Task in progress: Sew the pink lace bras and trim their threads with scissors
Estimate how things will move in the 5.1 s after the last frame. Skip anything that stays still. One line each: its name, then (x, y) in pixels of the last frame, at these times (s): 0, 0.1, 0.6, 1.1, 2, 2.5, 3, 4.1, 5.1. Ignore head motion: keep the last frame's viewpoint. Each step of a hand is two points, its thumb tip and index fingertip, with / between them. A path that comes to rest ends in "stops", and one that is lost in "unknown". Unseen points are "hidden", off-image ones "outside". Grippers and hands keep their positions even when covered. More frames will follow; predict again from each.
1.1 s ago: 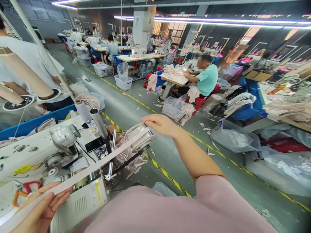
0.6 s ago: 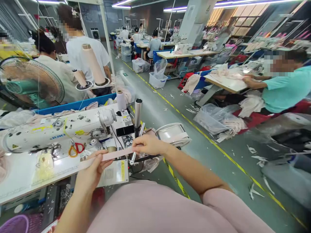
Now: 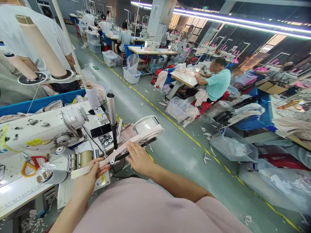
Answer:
pale pink elastic strip: (111, 157) (113, 158) (118, 159) (116, 154) (100, 148) (99, 152) (102, 151) (102, 154) (106, 154)
left hand: (100, 160)/(102, 159) (103, 161)/(106, 160) (108, 160)/(111, 159) (108, 153)/(109, 151) (92, 148)/(94, 146) (94, 149)/(94, 149) (99, 149)/(97, 149) (96, 154)/(96, 156) (107, 152)/(107, 154)
right hand: (127, 158)/(126, 146) (127, 158)/(127, 146) (129, 160)/(133, 153) (128, 159)/(131, 152) (110, 143)/(108, 138) (104, 149)/(105, 151) (105, 153)/(106, 153) (113, 153)/(112, 156) (107, 154)/(110, 154)

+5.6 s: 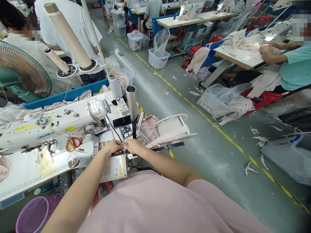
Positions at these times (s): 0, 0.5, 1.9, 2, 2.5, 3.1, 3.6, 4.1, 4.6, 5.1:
pale pink elastic strip: (124, 146) (122, 147) (119, 132) (119, 132) (113, 136) (104, 137) (115, 137) (107, 138) (102, 138) (92, 137)
left hand: (125, 144)/(125, 146) (122, 145)/(120, 146) (108, 151)/(108, 151) (104, 152)/(105, 151) (103, 157)/(103, 154) (101, 135)/(95, 139) (115, 137)/(115, 137) unknown
right hand: (124, 146)/(127, 146) (126, 148)/(127, 146) (121, 137)/(123, 141) (121, 137)/(123, 142) (115, 139)/(116, 144) (110, 141)/(111, 143) (115, 142)/(118, 141) (116, 143)/(114, 144) (115, 143)/(113, 145) (90, 140)/(92, 143)

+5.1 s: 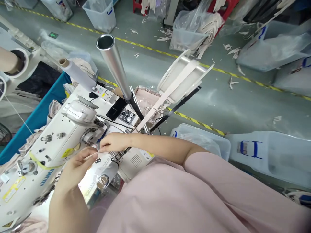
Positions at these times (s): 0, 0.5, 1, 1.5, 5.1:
pale pink elastic strip: (98, 148) (110, 146) (111, 147) (108, 159) (104, 205)
left hand: (100, 154)/(99, 158) (109, 151)/(112, 154) (112, 152)/(115, 153) (103, 157)/(106, 160) (98, 209)/(101, 201)
right hand: (100, 153)/(103, 153) (116, 147)/(116, 148) (114, 151)/(115, 151) (113, 155)/(114, 154) (105, 209)/(107, 206)

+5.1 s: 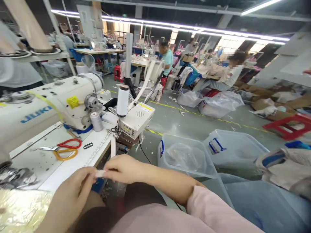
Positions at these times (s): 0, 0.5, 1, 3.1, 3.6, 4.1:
pale pink elastic strip: (101, 173) (97, 150) (85, 149) (125, 144) (128, 151) (114, 151)
left hand: (93, 174)/(94, 174) (85, 146)/(82, 148) (53, 150)/(47, 153) (122, 164)/(125, 160) (128, 159)/(129, 163) (109, 158)/(109, 164)
right hand: (103, 178)/(106, 179) (112, 160)/(108, 155) (107, 152)/(109, 156) (129, 137)/(131, 138) (127, 137)/(127, 138) (122, 132)/(121, 135)

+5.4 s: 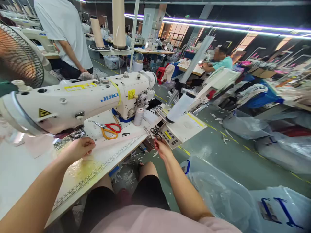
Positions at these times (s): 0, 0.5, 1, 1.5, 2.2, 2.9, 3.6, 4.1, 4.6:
pale pink elastic strip: (119, 146) (70, 162) (57, 154) (66, 149) (65, 151) (57, 155) (81, 161) (82, 168) (89, 181)
red and orange scissors: (110, 130) (110, 130) (110, 130) (110, 130) (108, 133) (118, 143) (110, 185) (105, 185) (116, 165)
left hand: (97, 148)/(93, 149) (71, 163)/(68, 164) unknown

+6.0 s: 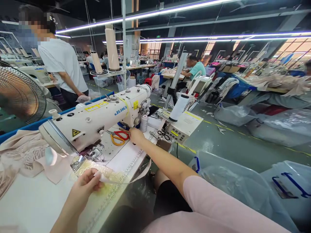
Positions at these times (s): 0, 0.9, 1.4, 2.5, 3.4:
pale pink elastic strip: (113, 181) (104, 168) (95, 171) (100, 168) (97, 164)
slim metal tweezers: hidden (118, 169) (93, 193) (106, 162) (101, 160)
left hand: (102, 172)/(99, 179) (95, 169)/(91, 174) (89, 171)/(82, 184) (89, 176)/(92, 179) (85, 173)/(87, 177)
right hand: (127, 136)/(129, 134) (127, 173)/(123, 172) (93, 180)/(94, 172) (111, 165)/(113, 169) (104, 164)/(106, 158)

